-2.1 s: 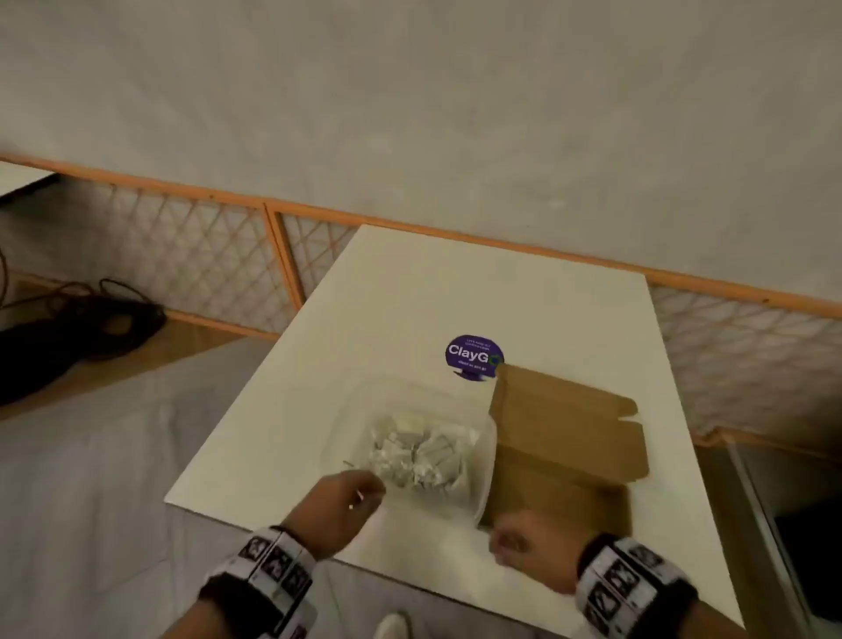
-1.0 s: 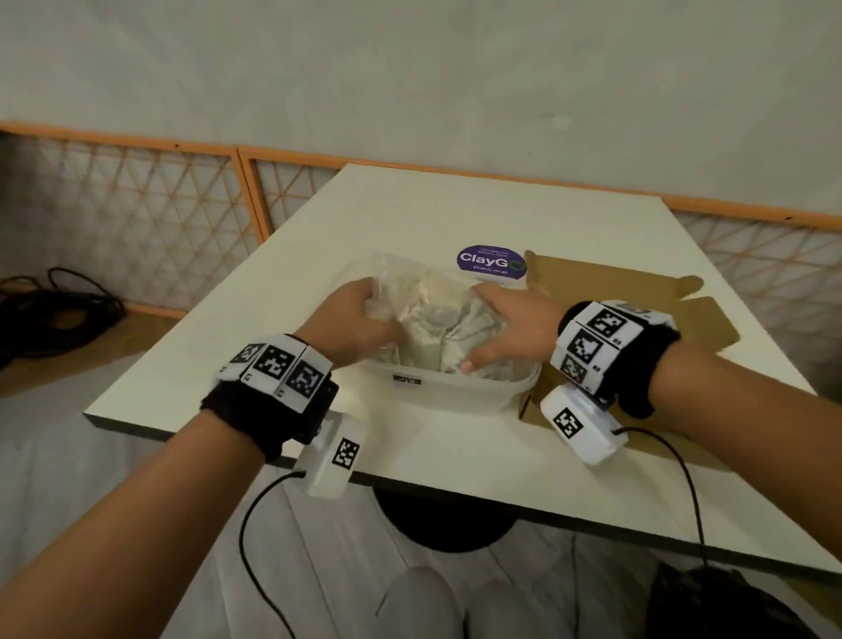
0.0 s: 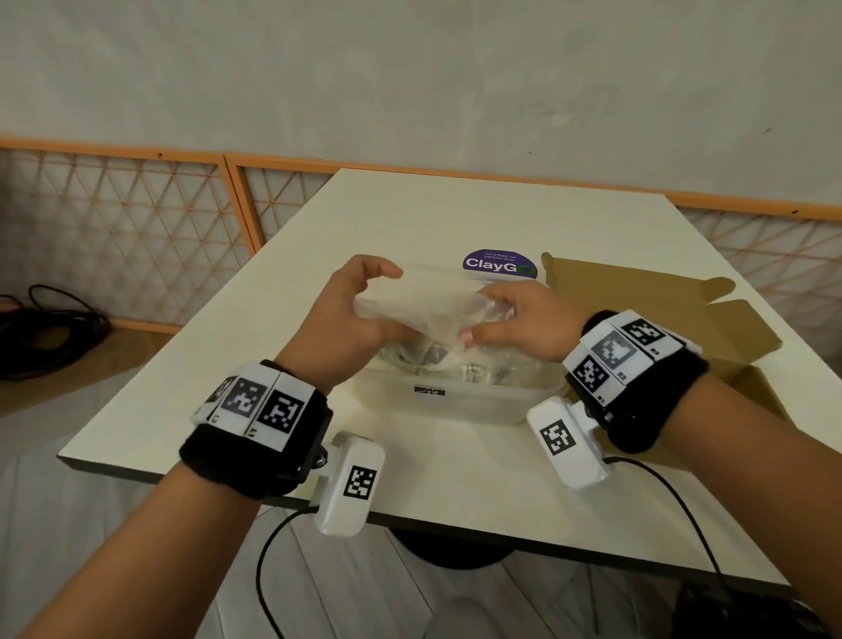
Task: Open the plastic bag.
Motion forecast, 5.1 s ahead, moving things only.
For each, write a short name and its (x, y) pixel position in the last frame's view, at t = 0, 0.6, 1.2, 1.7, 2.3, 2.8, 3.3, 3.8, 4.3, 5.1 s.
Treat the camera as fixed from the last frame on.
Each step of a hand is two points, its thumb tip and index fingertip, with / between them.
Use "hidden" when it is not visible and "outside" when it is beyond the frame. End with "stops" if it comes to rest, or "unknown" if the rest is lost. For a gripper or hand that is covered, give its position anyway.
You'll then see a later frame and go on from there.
clear zip plastic bag with green seal: (434, 327) (451, 323) (442, 315) (451, 317) (464, 326) (463, 323) (472, 318) (469, 294) (472, 310) (460, 306)
left hand: (424, 332)/(407, 281) (429, 328)/(423, 305) (423, 292)/(394, 249) (451, 281)/(435, 314) (447, 299)/(434, 291) (450, 292)/(450, 295) (437, 286)/(442, 285) (446, 274)/(442, 271) (407, 283)/(421, 256) (418, 253)/(427, 280)
right hand: (448, 337)/(461, 308) (450, 332)/(466, 313) (449, 321)/(463, 300) (448, 303)/(446, 316) (458, 309)/(455, 319) (460, 309)/(460, 307) (491, 294)/(484, 301) (504, 231)/(506, 244) (507, 295)/(526, 291) (488, 330)/(488, 307)

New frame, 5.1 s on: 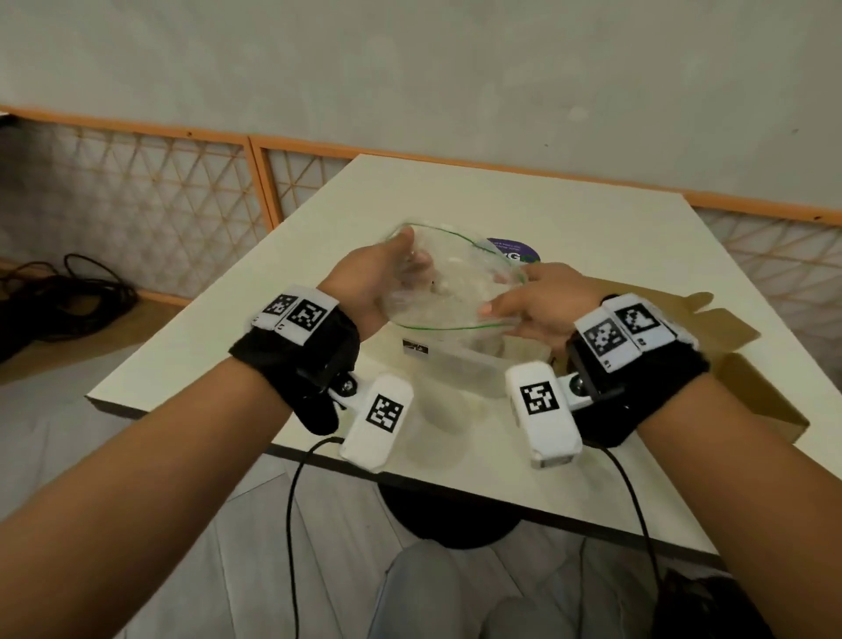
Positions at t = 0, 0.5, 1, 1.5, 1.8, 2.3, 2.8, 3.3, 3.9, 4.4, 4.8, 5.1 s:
clear zip plastic bag with green seal: (453, 285) (477, 283) (458, 274) (476, 269) (475, 240) (472, 260) (462, 250) (460, 253) (470, 261) (473, 244) (456, 254) (454, 265)
left hand: (416, 233)/(422, 257) (441, 225)/(460, 245) (395, 219)/(430, 229) (425, 232)/(430, 256) (465, 247)/(469, 244) (448, 246)/(456, 253) (414, 231)/(434, 230) (413, 241)/(430, 235) (430, 238)/(450, 244) (423, 256)/(439, 258) (440, 229)/(469, 251) (432, 218)/(462, 241)
right hand: (478, 309)/(482, 289) (525, 267)/(507, 266) (503, 262)/(519, 289) (531, 223)/(510, 221) (528, 219)/(542, 194) (497, 284)/(509, 222) (515, 216)/(534, 223) (531, 220)/(519, 229) (507, 244)/(490, 244) (519, 231)/(514, 244) (501, 242)/(501, 238) (507, 268)/(504, 267)

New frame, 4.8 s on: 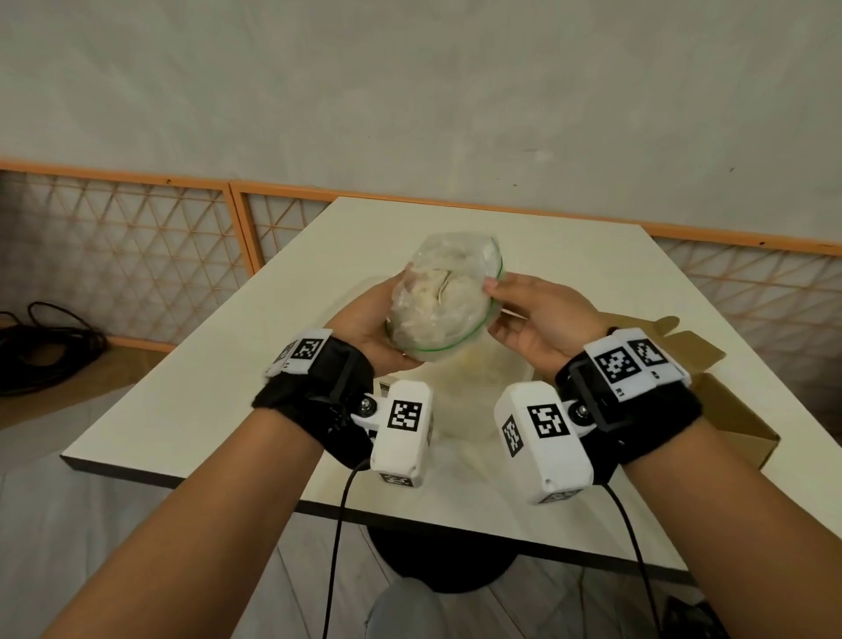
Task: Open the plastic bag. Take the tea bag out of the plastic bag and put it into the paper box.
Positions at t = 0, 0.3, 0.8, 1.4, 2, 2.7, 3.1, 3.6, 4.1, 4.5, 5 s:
clear zip plastic bag with green seal: (445, 295) (443, 305) (464, 283) (469, 305) (477, 373) (477, 373) (477, 373) (461, 379) (463, 388) (484, 377) (469, 377)
bunch of white tea bags: hidden hidden hidden hidden (461, 354) (461, 354) (453, 357) (462, 347) (467, 352) (571, 328) (662, 363)
left hand: (425, 269)/(454, 289) (417, 259)/(446, 280) (419, 267)/(425, 295) (409, 298)/(415, 295) (339, 347)/(360, 325) (355, 304)/(364, 284) (426, 358)/(446, 342) (439, 344)/(447, 315) (447, 367)/(443, 310) (452, 359)/(439, 307) (412, 342)/(415, 305)
right hand: (483, 280)/(482, 275) (490, 303)/(487, 302) (509, 261)/(506, 262) (508, 307)/(506, 298) (586, 358)/(575, 357) (553, 446)/(541, 426) (466, 364)/(465, 339) (478, 345)/(468, 333) (478, 350)/(460, 340) (552, 318)/(557, 311) (643, 354)/(641, 344)

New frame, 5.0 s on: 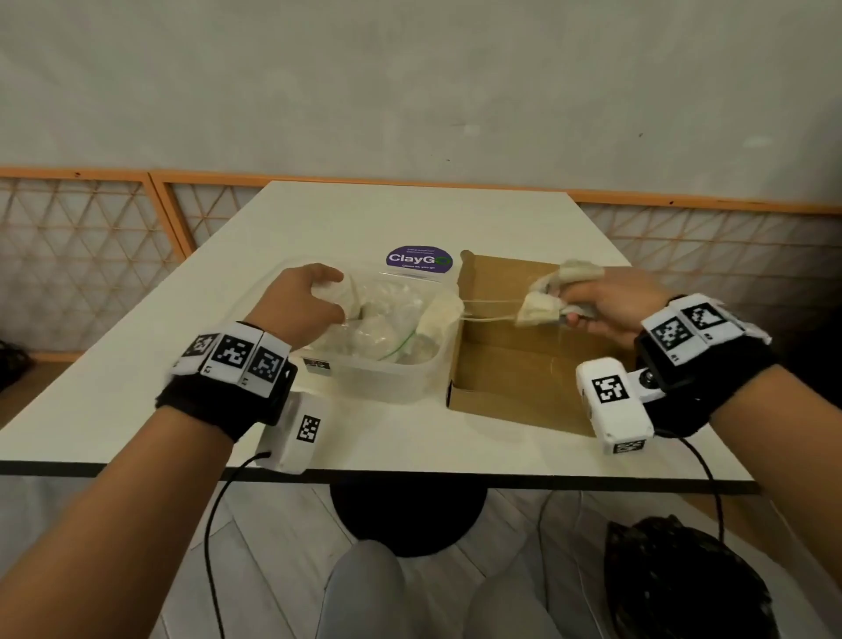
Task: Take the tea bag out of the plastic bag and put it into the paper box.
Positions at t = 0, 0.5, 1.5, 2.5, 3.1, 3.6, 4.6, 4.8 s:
clear zip plastic bag with green seal: (382, 324) (427, 336) stops
bunch of white tea bags: (553, 296) (532, 352) (576, 403) stops
white tea bag with string: hidden hidden (539, 324) (494, 333) (495, 331) (512, 327) (518, 321) (519, 320)
left hand: (342, 309)/(343, 274) (426, 309)/(421, 284) (536, 311)/(533, 316) (513, 326)/(510, 322) (496, 321)/(519, 306) (516, 317)/(522, 310) stops
right hand: (552, 298)/(548, 289) (553, 374)/(552, 339) (563, 397)/(558, 386) (580, 352)/(587, 344) (535, 384)/(528, 387) (579, 342)/(593, 313) (603, 351)/(590, 352) (580, 375)/(585, 381)

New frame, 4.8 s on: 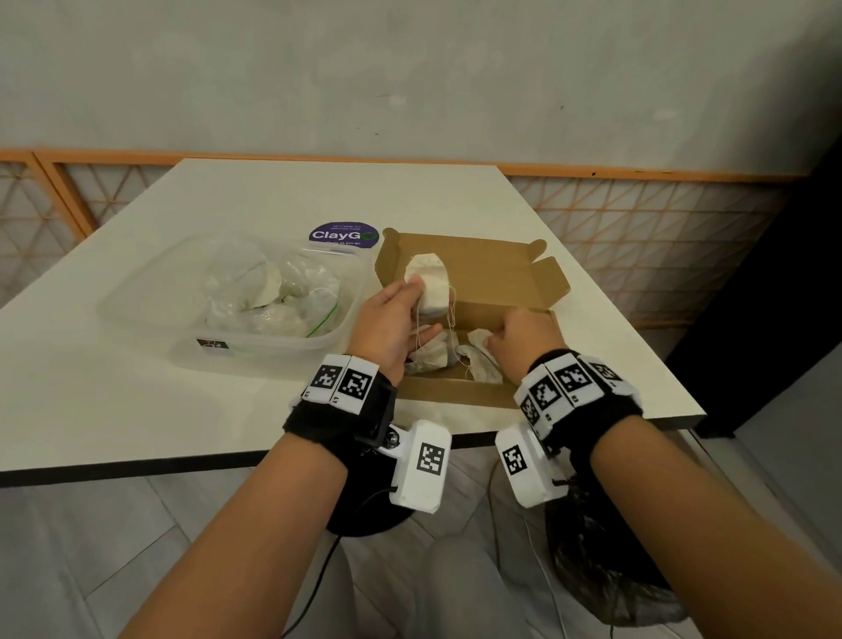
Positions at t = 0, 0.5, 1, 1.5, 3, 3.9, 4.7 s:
white tea bag with string: (429, 286) (441, 288) (430, 285) (416, 289) (451, 307) (462, 298) (435, 293)
left hand: (420, 281)/(432, 283) (432, 286)/(445, 288) (421, 293)/(436, 289) (406, 297)/(423, 284) (444, 295)/(460, 294) (443, 277)/(461, 288) (433, 297)/(450, 298)
right hand: (495, 337)/(501, 342) (460, 283)/(469, 272) (469, 284)/(478, 294) (443, 342)/(455, 355) (448, 285)/(450, 280) (457, 288)/(460, 263) (444, 296)/(458, 284)

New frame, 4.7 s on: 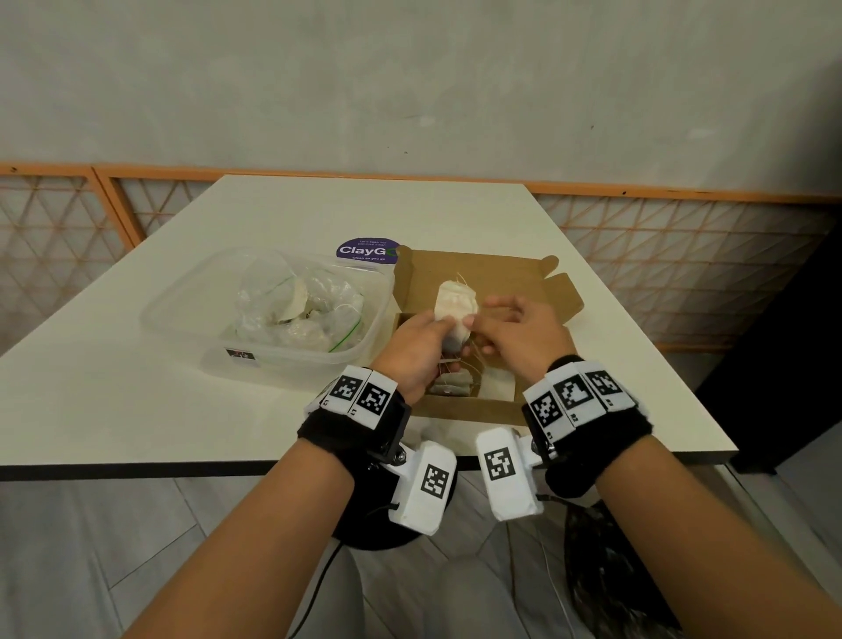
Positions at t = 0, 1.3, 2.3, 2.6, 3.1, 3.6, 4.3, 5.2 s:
white tea bag with string: (455, 312) (491, 302) (478, 278) (458, 304) (456, 303) (471, 320) (455, 312) (466, 316)
left hand: (453, 317)/(470, 319) (503, 332)/(494, 306) (434, 304)/(429, 278) (452, 306)/(467, 308) (455, 308)/(468, 309) (468, 323)/(485, 315) (457, 317)/(463, 314) (463, 326)/(474, 322)
right hand: (464, 316)/(479, 304) (495, 293)/(492, 285) (478, 266)/(473, 251) (460, 281)/(463, 265) (492, 297)/(495, 289) (467, 313)/(473, 285) (523, 346)/(528, 357) (510, 285)/(516, 286)

